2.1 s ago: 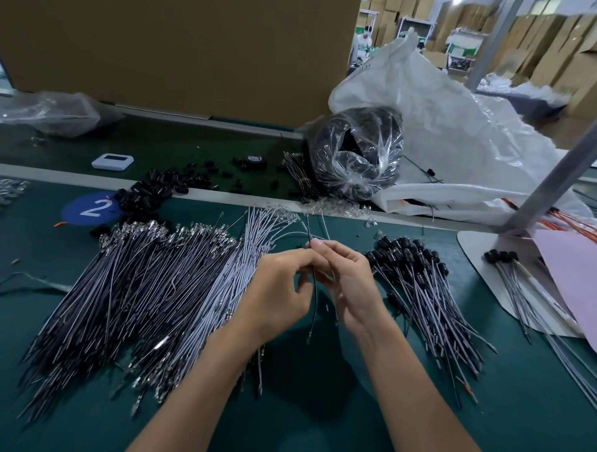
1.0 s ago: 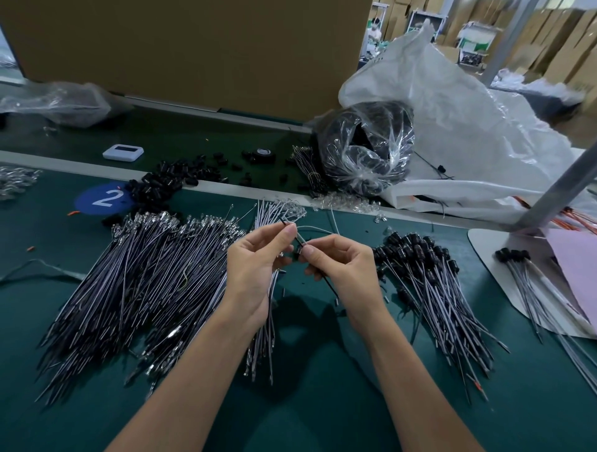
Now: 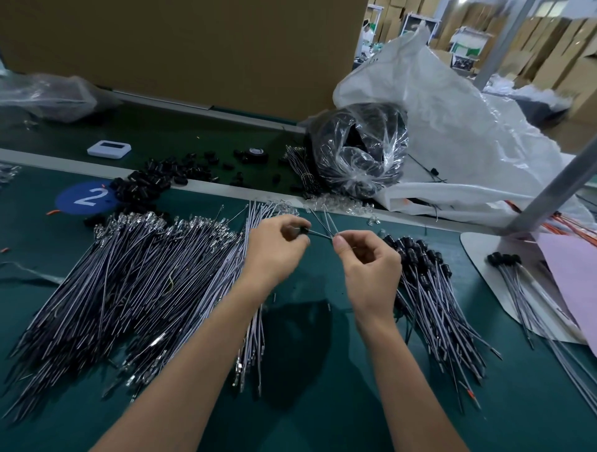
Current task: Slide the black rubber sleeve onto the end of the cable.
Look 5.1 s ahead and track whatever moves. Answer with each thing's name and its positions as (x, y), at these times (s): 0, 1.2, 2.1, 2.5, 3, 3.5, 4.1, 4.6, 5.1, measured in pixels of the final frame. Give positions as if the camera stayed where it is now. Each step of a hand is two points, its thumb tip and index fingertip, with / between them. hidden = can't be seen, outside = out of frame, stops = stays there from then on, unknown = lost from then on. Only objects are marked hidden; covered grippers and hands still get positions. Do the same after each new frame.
white cable: (347, 247) (341, 249) (341, 249) (338, 249) (338, 248) (330, 249) (332, 248) (300, 225) (350, 267)
dark cable: (345, 249) (343, 249) (346, 251) (342, 252) (332, 245) (321, 240) (332, 246) (300, 223) (354, 267)
black rubber sleeve: (300, 230) (299, 224) (306, 230) (315, 235) (300, 225) (285, 221) (311, 235) (329, 242) (373, 222)
left hand: (302, 236)/(309, 226) (298, 229)/(296, 217) (307, 234)/(305, 221) (316, 243)/(315, 228) (293, 223)/(297, 214) (278, 218)/(281, 210) (305, 229)/(307, 221) (270, 211)/(275, 207) (240, 204)/(268, 205)
right hand: (336, 236)/(335, 239) (332, 240)/(331, 243) (332, 238)/(329, 242) (328, 240)/(327, 244) (325, 237)/(324, 237) (320, 243)/(322, 243) (318, 243)/(322, 242) (323, 246)/(328, 238) (373, 224)/(364, 224)

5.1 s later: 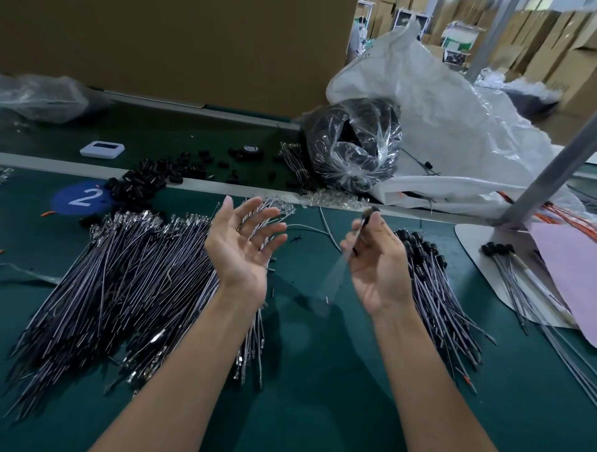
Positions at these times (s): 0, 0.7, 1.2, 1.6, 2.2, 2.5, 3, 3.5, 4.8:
white cable: (347, 259) (308, 278) (309, 274) (307, 273) (313, 268) (314, 269) (313, 270) (315, 267) (322, 267)
dark cable: (351, 259) (323, 278) (324, 276) (322, 275) (323, 274) (323, 269) stops
black rubber sleeve: (368, 214) (302, 227) (306, 233) (301, 232) (303, 231) (304, 231) (304, 231) (305, 231) (307, 219)
left hand: (236, 200)/(264, 201) (303, 222)/(303, 212) (308, 223)/(306, 217) (303, 218)/(298, 213) (290, 215)/(297, 209) (294, 217)/(298, 212) (295, 219)/(299, 213) (297, 220)/(300, 215) (320, 232)/(321, 221)
right hand: (368, 216)/(359, 216) (299, 249)/(294, 252) (304, 246)/(296, 247) (300, 248)/(294, 248) (305, 243)/(297, 246) (305, 244)/(298, 245) (303, 246)/(301, 247) (305, 245)/(302, 248) (310, 239)/(307, 242)

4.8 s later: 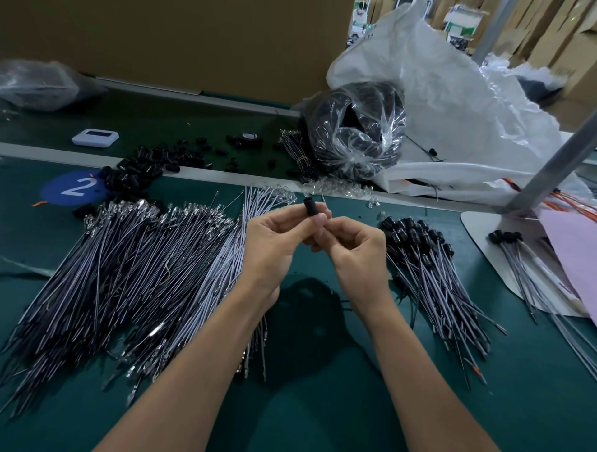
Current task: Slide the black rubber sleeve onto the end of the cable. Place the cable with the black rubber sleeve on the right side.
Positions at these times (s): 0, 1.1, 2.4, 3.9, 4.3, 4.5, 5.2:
white cable: (326, 256) (284, 303) (276, 282) (433, 250) hidden hidden hidden
dark cable: (331, 256) (284, 296) (274, 280) (435, 252) hidden hidden hidden
black rubber sleeve: (311, 206) (316, 225) (321, 233) (427, 202) hidden hidden hidden
left hand: (324, 219)/(325, 208) (317, 232)/(322, 229) (324, 244)/(329, 226) (313, 210)/(322, 216) (306, 204)/(321, 220) (274, 195)/(283, 238) (267, 194)/(278, 218)
right hand: (313, 228)/(311, 230) (395, 209)/(394, 209) (328, 221)/(321, 222) (437, 186)/(416, 195) (412, 209)/(407, 217) (286, 259)/(292, 273) (292, 234)/(296, 243)

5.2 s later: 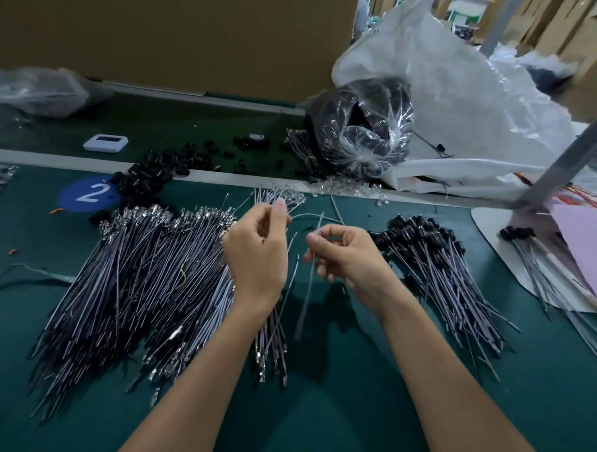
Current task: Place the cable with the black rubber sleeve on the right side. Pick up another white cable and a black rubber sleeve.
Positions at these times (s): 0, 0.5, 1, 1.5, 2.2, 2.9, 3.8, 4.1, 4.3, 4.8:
white cable: (311, 275) (351, 262) (354, 257) (343, 246) (348, 243) (339, 243) stops
dark cable: hidden hidden hidden (336, 251) (350, 245) (334, 243) stops
left hand: (280, 198)/(291, 221) (218, 247)/(222, 248) (233, 212)/(243, 207) (327, 253)/(345, 256) (285, 181)/(298, 176) (244, 169)/(252, 167) (252, 168)/(253, 173) (239, 158)/(235, 162) (236, 166)/(235, 166) (234, 166)/(234, 169)
right hand: (305, 237)/(309, 245) (344, 220)/(337, 227) (343, 220)/(330, 224) (342, 219)/(327, 223) (338, 223)/(338, 227) (325, 234)/(326, 239) stops

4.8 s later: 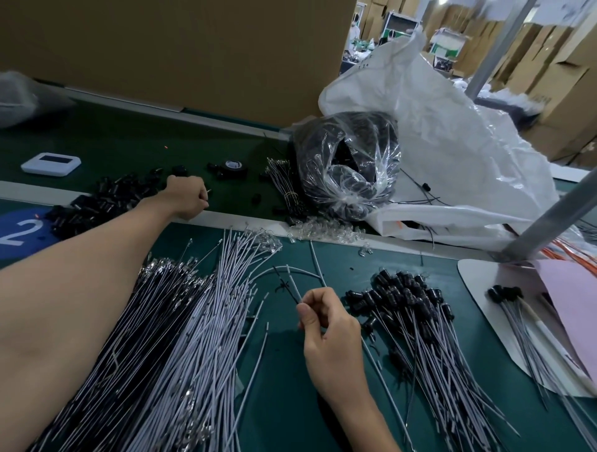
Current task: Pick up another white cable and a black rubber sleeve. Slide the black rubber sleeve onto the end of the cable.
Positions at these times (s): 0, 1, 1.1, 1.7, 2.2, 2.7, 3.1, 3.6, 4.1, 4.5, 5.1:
white cable: (312, 318) (358, 305) (371, 299) (371, 312) (370, 315) (370, 312) (372, 313) (369, 314) (350, 321) (347, 324) (342, 323)
dark cable: (310, 318) (354, 304) (363, 298) (362, 309) (362, 310) (361, 307) (364, 307) (361, 307) (359, 324) (356, 329) (342, 321)
black rubber sleeve: (202, 194) (311, 291) (315, 289) (291, 298) (294, 296) (295, 297) (299, 301) (301, 303) (312, 312) (316, 315) (312, 311)
left hand: (204, 200)/(203, 203) (316, 298)/(325, 292) (318, 293)/(328, 285) (295, 304)/(301, 291) (294, 301)/(296, 284) (296, 301)/(297, 287) (301, 305)/(303, 290) (303, 306)/(304, 291) (313, 319)/(310, 302) (319, 326)/(317, 308) (316, 325)/(304, 297)
right hand: (299, 302)/(297, 312) (350, 277)/(348, 283) (357, 273)/(355, 280) (355, 297)/(349, 300) (352, 299)/(346, 302) (353, 295)/(347, 297) (353, 295)/(347, 296) (349, 294)/(344, 296) (333, 303)/(329, 307) (327, 304)/(326, 313) (320, 303)/(321, 308)

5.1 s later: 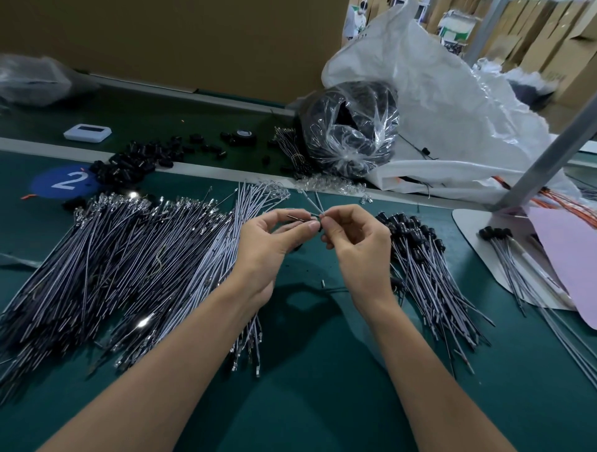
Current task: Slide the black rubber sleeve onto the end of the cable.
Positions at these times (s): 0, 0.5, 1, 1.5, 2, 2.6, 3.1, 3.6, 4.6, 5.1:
white cable: (340, 233) (340, 232) (339, 235) (338, 234) (337, 235) (335, 232) (285, 203) (372, 238) (319, 260) (315, 264)
dark cable: (340, 230) (324, 218) (332, 224) (330, 225) (330, 226) (335, 229) (285, 200) (374, 238) (331, 260) (325, 262)
black rubber sleeve: (315, 222) (285, 204) (294, 209) (289, 207) (295, 209) (311, 221) (332, 220) (385, 187) (308, 220) (303, 218)
left hand: (318, 229)/(309, 215) (277, 202)/(278, 190) (284, 206)/(287, 195) (280, 203)/(282, 193) (285, 204)/(287, 194) (303, 214)/(304, 203) (240, 188)/(234, 176) (289, 200)/(316, 196) (311, 209)/(314, 203) (298, 206)/(301, 197)
right hand: (323, 219)/(322, 219) (326, 221)/(325, 221) (320, 224)/(319, 226) (324, 224)/(322, 229) (326, 224)/(323, 228) (312, 229)/(317, 214) (325, 226)/(333, 219) (381, 197)/(374, 198) (304, 232)/(298, 234) (303, 232)/(295, 234)

